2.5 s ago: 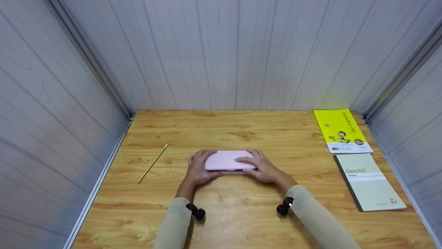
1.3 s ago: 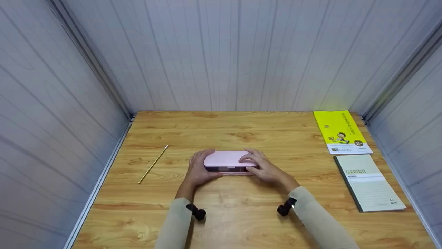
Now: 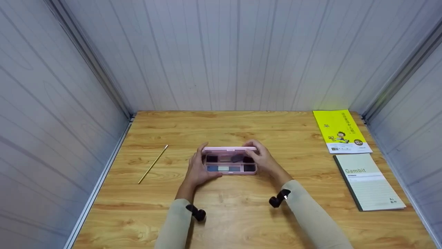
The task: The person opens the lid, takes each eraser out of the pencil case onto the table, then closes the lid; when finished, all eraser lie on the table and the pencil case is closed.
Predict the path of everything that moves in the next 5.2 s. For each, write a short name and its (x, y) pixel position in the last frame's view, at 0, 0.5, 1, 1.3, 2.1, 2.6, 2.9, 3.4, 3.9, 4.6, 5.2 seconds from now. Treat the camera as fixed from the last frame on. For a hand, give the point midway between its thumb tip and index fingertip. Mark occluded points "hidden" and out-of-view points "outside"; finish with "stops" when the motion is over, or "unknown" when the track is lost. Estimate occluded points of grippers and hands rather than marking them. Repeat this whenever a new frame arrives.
right hand: (242, 147) (243, 142) (243, 140) (244, 139) (255, 143) (249, 151) (247, 155) (245, 157) (243, 159) (242, 161) (246, 155)

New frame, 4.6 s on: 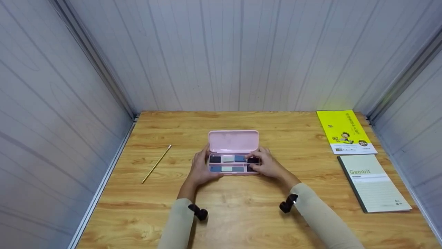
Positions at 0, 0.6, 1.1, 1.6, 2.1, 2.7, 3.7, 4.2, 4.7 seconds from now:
black eraser: (253, 160) (253, 157) (255, 152) (271, 148) (293, 146) (297, 149) stops
right hand: (246, 161) (249, 156) (251, 152) (267, 148) (288, 145) (294, 147) (276, 149) (257, 153) (244, 154)

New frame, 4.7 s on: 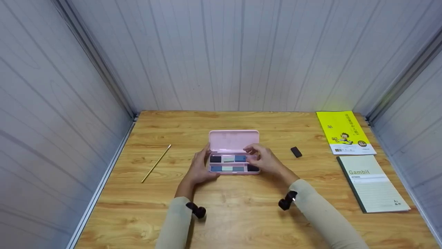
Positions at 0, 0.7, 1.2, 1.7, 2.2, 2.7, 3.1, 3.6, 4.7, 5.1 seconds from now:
blue eraser: (240, 158) (238, 159) (237, 160) (236, 160) (237, 160) (240, 155) (240, 154) (248, 153) (287, 149) (300, 148)
right hand: (244, 154) (237, 158) (234, 159) (231, 159) (232, 160) (236, 154) (235, 154) (244, 152) (283, 147) (295, 146)

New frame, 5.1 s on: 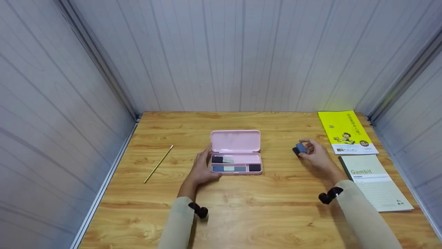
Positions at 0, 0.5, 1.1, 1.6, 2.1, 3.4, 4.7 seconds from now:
right hand: (297, 146) (303, 148) (303, 148) (300, 150) (287, 155) (244, 155) (224, 159)

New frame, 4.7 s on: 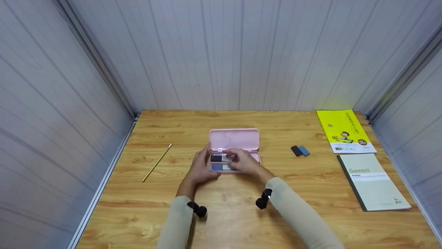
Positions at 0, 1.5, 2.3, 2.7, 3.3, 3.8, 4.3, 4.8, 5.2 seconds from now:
white eraser: (227, 158) (230, 157) (230, 156) (234, 155) (254, 154) (269, 153) (280, 153) (285, 154) (284, 154)
right hand: (223, 157) (225, 158) (226, 155) (231, 155) (250, 153) (265, 151) (277, 151) (282, 152) (281, 152)

